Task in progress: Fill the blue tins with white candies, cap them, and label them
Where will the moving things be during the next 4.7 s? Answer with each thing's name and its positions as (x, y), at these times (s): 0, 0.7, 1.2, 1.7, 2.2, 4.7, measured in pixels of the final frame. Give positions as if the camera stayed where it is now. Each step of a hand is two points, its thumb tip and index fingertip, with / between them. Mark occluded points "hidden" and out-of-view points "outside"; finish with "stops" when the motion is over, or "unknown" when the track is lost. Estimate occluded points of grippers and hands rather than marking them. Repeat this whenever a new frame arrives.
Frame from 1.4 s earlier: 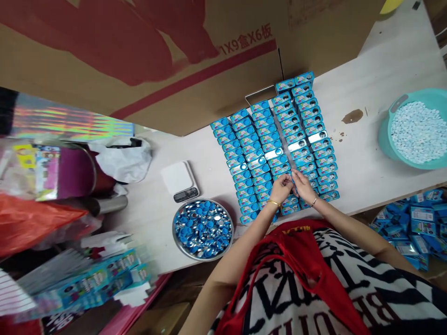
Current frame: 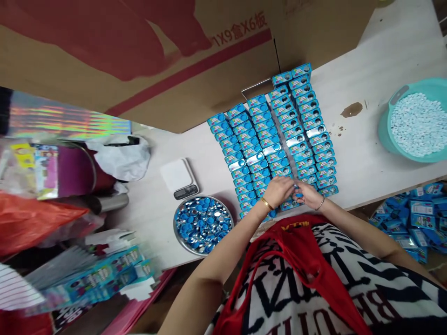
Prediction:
left hand: (293, 184)/(293, 184) (295, 172)/(288, 176) (290, 183)/(288, 185) (288, 175)/(285, 177) (214, 242)/(217, 238) (259, 215)/(258, 215)
right hand: (293, 181)/(291, 183) (309, 171)/(301, 162) (299, 191)/(303, 169) (289, 200)/(289, 177) (237, 232)/(225, 211) unknown

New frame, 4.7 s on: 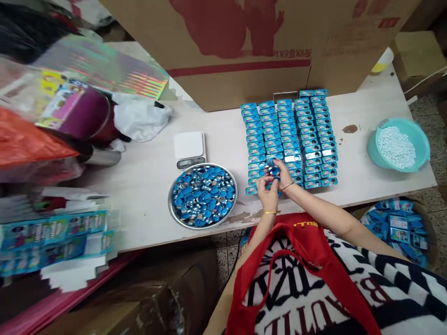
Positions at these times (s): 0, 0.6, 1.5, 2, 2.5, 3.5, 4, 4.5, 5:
handful of blue and silver caps: hidden (327, 179) (317, 188) (318, 190) (318, 193) (317, 199) (319, 201) (333, 200) (329, 194)
left hand: (274, 180)/(272, 181) (298, 173)/(293, 172) (317, 180)/(311, 181) (296, 179)/(294, 179) (298, 179)/(291, 181) (299, 187)/(293, 188) (318, 197)/(316, 195) (316, 185)/(309, 184) (329, 187)/(322, 189)

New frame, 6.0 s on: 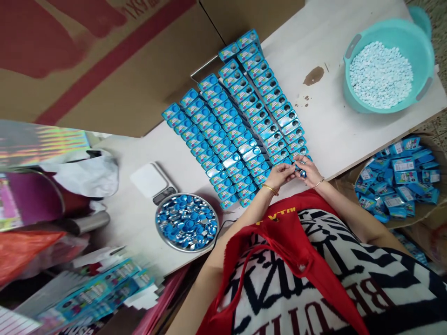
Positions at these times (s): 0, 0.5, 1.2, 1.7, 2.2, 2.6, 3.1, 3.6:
handful of blue and silver caps: (300, 170) (298, 162) (312, 169) (300, 167) (292, 164) (297, 158) (290, 154) (292, 149)
left hand: (297, 165)/(294, 169) (289, 153)/(287, 156) (283, 153)/(285, 153) (285, 153)/(278, 155) (288, 156)/(288, 157) (281, 144)/(277, 146) (290, 150)/(284, 152) (278, 136)/(272, 138)
right hand: (296, 163)/(296, 160) (296, 148)/(297, 149) (304, 159)/(306, 161) (293, 161)/(294, 160) (287, 155)/(291, 154) (297, 143)/(292, 147) (281, 159)/(282, 140) (292, 137)/(288, 143)

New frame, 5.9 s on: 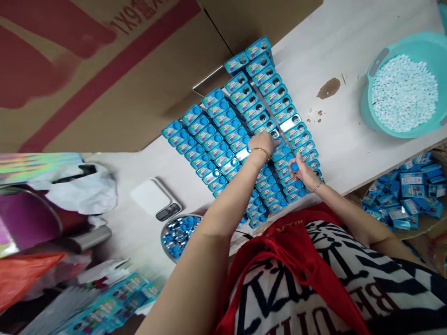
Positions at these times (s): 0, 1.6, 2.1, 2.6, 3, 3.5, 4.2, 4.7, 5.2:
handful of blue and silver caps: hidden hidden hidden hidden hidden hidden (181, 243) (190, 251) (265, 208)
left hand: (280, 141)/(271, 142) (280, 150)/(284, 149) (271, 126)/(262, 123) (213, 205)/(209, 199) (196, 251)/(171, 257) (189, 249)/(180, 245) (181, 259)/(180, 251) (175, 265)/(182, 259) (227, 210)/(232, 203)

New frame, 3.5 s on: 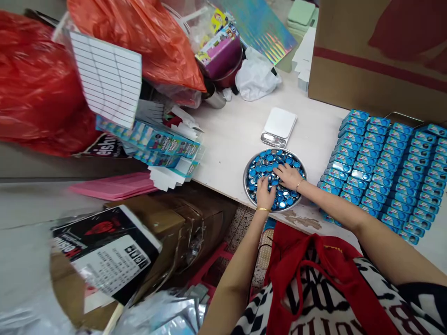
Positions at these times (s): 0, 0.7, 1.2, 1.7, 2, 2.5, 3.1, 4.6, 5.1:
handful of blue and silver caps: hidden (291, 179) (291, 190) (393, 226) (421, 221) (429, 197) (433, 187) (435, 181) (431, 179)
left hand: (274, 184)/(271, 175) (278, 187)/(277, 180) (285, 189)/(282, 188) (371, 200)/(367, 197) (404, 179)/(405, 177) (402, 172)/(399, 166) (418, 165)/(418, 165) (410, 156)/(407, 154) (427, 170)/(424, 168)
right hand: (279, 180)/(275, 171) (287, 169)/(284, 172) (286, 175)/(288, 177) (401, 215)/(386, 210) (422, 214)/(413, 210) (422, 191)/(432, 182) (439, 179)/(429, 176) outside/(426, 171) outside/(428, 167)

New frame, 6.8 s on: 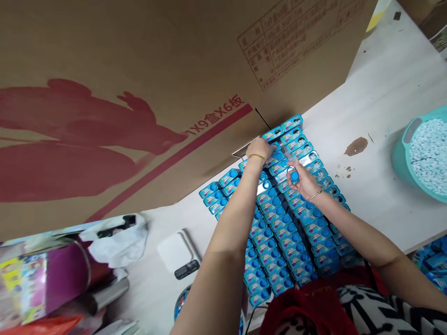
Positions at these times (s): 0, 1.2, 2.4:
large cardboard sheet with red print: (161, 98) (161, 98) outside
handful of blue and silver caps: (294, 177) (296, 168) hidden
right hand: (296, 156)/(287, 163) (296, 154)/(290, 161) (279, 133)/(296, 105)

